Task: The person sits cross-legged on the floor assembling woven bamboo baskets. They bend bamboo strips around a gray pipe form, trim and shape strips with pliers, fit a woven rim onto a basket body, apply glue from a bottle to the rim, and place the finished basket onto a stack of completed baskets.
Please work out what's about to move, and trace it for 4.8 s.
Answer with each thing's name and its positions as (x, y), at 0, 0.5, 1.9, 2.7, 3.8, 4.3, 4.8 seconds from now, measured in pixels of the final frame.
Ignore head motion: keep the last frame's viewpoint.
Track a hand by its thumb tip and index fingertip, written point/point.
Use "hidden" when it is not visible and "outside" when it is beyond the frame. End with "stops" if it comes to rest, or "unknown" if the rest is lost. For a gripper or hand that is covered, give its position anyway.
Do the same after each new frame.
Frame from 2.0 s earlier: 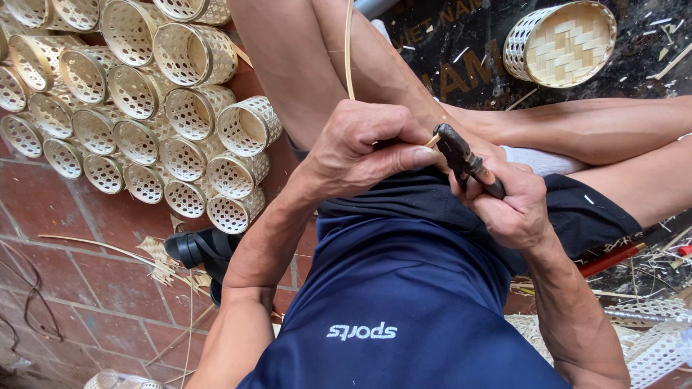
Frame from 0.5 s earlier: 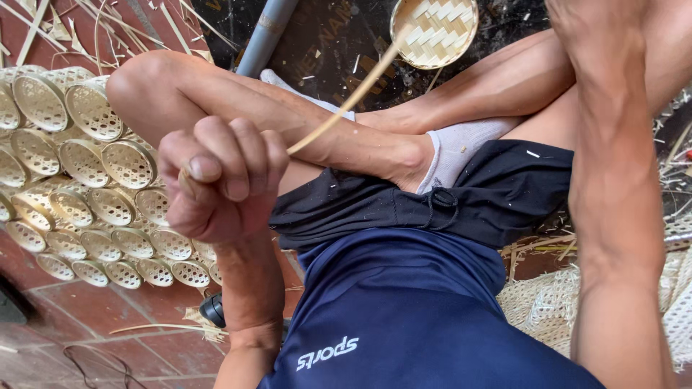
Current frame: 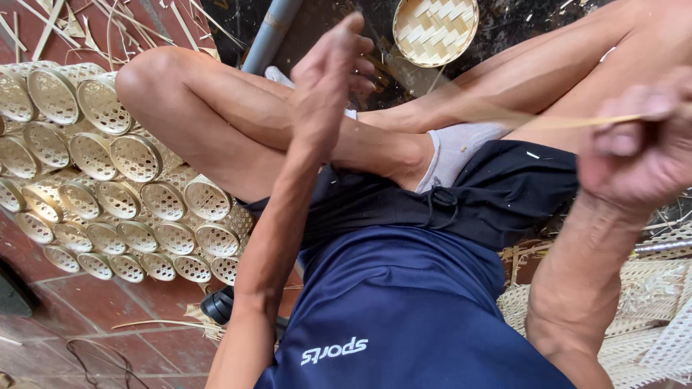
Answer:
woven bamboo basket: (435, 28) (440, 27) (448, 29) (449, 20) (443, 24) (445, 31) (438, 33)
thin bamboo strip: (530, 120) (521, 112) (478, 23) outside (479, 16) (482, 23) hidden
left hand: (351, 36)/(362, 19) outside (427, 77)/(430, 70) (412, 78)/(415, 72) (409, 82)/(411, 74) (408, 87)/(418, 71) (409, 88)/(426, 73)
right hand: (684, 115)/(665, 108) outside/(667, 169) (456, 91)/(457, 77) (451, 65)/(452, 65) (447, 72)/(451, 69) (452, 79)/(461, 78) (452, 72)/(454, 71)

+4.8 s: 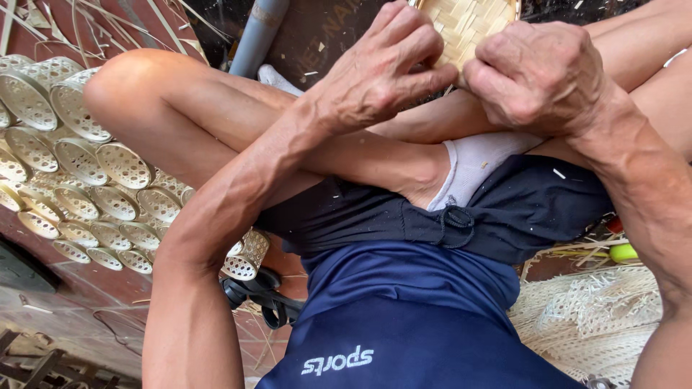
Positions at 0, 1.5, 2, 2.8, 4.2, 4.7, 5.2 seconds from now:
woven bamboo basket: (465, 27) (433, 197) (435, 201) (449, 12) (441, 56) (435, 53) (461, 60)
thin bamboo strip: hidden (437, 167) (440, 187) hidden hidden hidden hidden
left hand: (425, 91)/(446, 74) (397, 254)/(415, 246) (384, 265)/(392, 256) (431, 82)/(420, 75) (413, 88)/(413, 79) (415, 60)/(423, 49) (426, 90)/(432, 76)
right hand: (479, 71)/(481, 71) (446, 248)/(445, 241) (455, 265)/(447, 252) (466, 77)/(466, 68) (455, 87)/(457, 85) (454, 67)/(468, 67) (473, 94)/(472, 93)

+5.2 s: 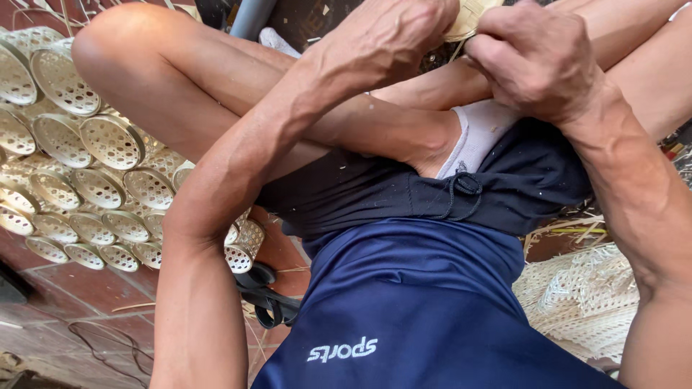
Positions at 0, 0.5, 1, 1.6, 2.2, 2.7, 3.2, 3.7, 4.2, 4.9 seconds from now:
woven bamboo basket: (470, 15) outside outside outside outside outside (459, 13) (459, 8) (462, 11) (460, 19)
left hand: (434, 50)/(440, 34) (432, 53)/(439, 23) (443, 40)/(457, 13) (437, 42)/(445, 30) (435, 46)/(444, 28) (427, 53)/(438, 28) (426, 43)/(436, 28) (425, 34)/(434, 23) (427, 31)/(429, 29) (446, 21)/(447, 17)
right hand: (482, 51)/(483, 46) (480, 46)/(477, 37) (467, 47)/(485, 40) (481, 32)/(482, 23) (483, 25)/(479, 20) (484, 41)/(477, 29) (489, 29)/(485, 32) (497, 22)/(486, 26) (495, 26)/(494, 32) (486, 28)/(476, 23)

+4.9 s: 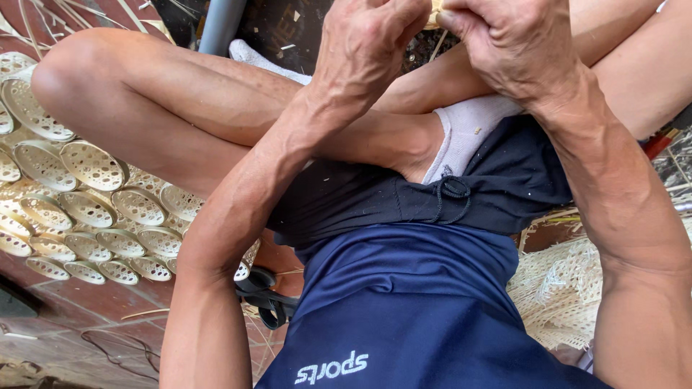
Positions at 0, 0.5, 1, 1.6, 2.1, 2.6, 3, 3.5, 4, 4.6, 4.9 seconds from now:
woven bamboo basket: (435, 13) outside outside outside outside (461, 4) outside outside outside outside outside
gray plastic pipe: (222, 26) (222, 26) (222, 26) (222, 26) (222, 26) (222, 26) (222, 26) (222, 26) (222, 26) (222, 26) outside
left hand: (421, 16)/(421, 12) (395, 33)/(419, 3) (424, 33)/(434, 8) (420, 36)/(436, 9) (426, 31)/(436, 16) (416, 56)/(423, 19) (395, 39)/(409, 13) (409, 41)/(420, 23) (414, 49)/(419, 32) outside outside
right hand: (462, 22)/(451, 17) (456, 20)/(453, 18) (459, 22)/(474, 11) outside/(460, 5) (447, 6)/(460, 14) unknown

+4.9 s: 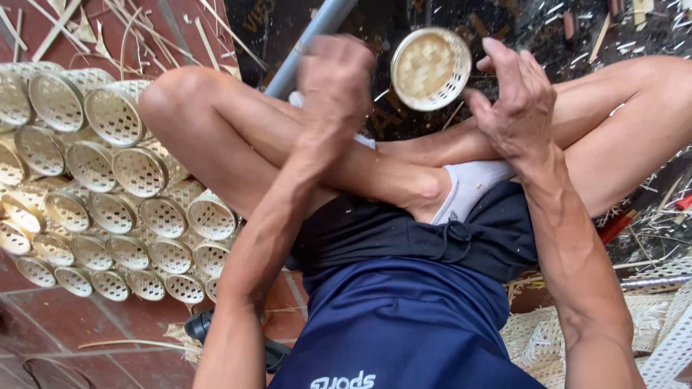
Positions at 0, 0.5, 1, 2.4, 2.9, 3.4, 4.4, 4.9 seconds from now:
woven bamboo basket: (430, 68) (430, 68) (439, 55) hidden (425, 82) (426, 65) (428, 75) (363, 36)
gray plastic pipe: (316, 35) (598, 22) (510, 18) (391, 92) (407, 92) (413, 105) (530, 71) outside
left hand: (355, 70)/(363, 51) (440, 66)/outside (414, 134)/(428, 43) unknown
right hand: (477, 88)/(491, 52) (624, 34)/(610, 17) (589, 123)/(548, 126) (551, 88)/(515, 80) (542, 82)/(505, 69) (515, 56)/(481, 70) (626, 91)/(607, 90) outside

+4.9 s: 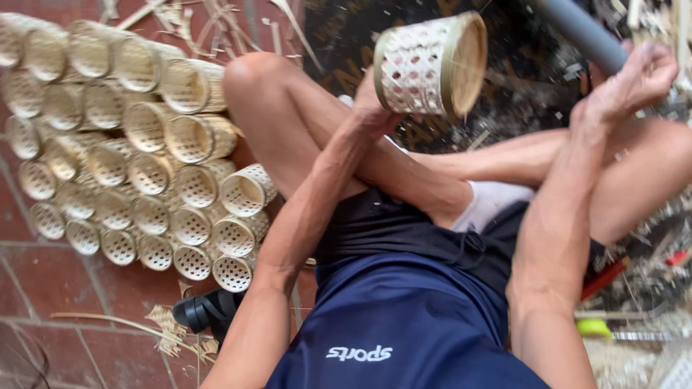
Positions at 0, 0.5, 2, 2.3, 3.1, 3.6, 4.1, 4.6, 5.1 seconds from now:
woven bamboo basket: (430, 67) (404, 55) (433, 132) (430, 147) (457, 195) (455, 206) (423, 155) (432, 169) (458, 204)
gray plastic pipe: (584, 32) (500, 45) (521, 94) stops
glue bottle with red cap: hidden hidden hidden hidden (572, 199) (564, 201) (573, 219) (573, 227) (575, 214)
left hand: (414, 69)/(427, 61) (399, 63)/(425, 56) (404, 146)/(416, 134) (402, 154)/(417, 146) (441, 196)/(463, 192) (450, 218)/(474, 215) (399, 154)/(384, 127) (401, 165)/(394, 138) (445, 205)/(478, 239)
right hand: (677, 19)/(656, 33) (573, 56)/(584, 49) unknown

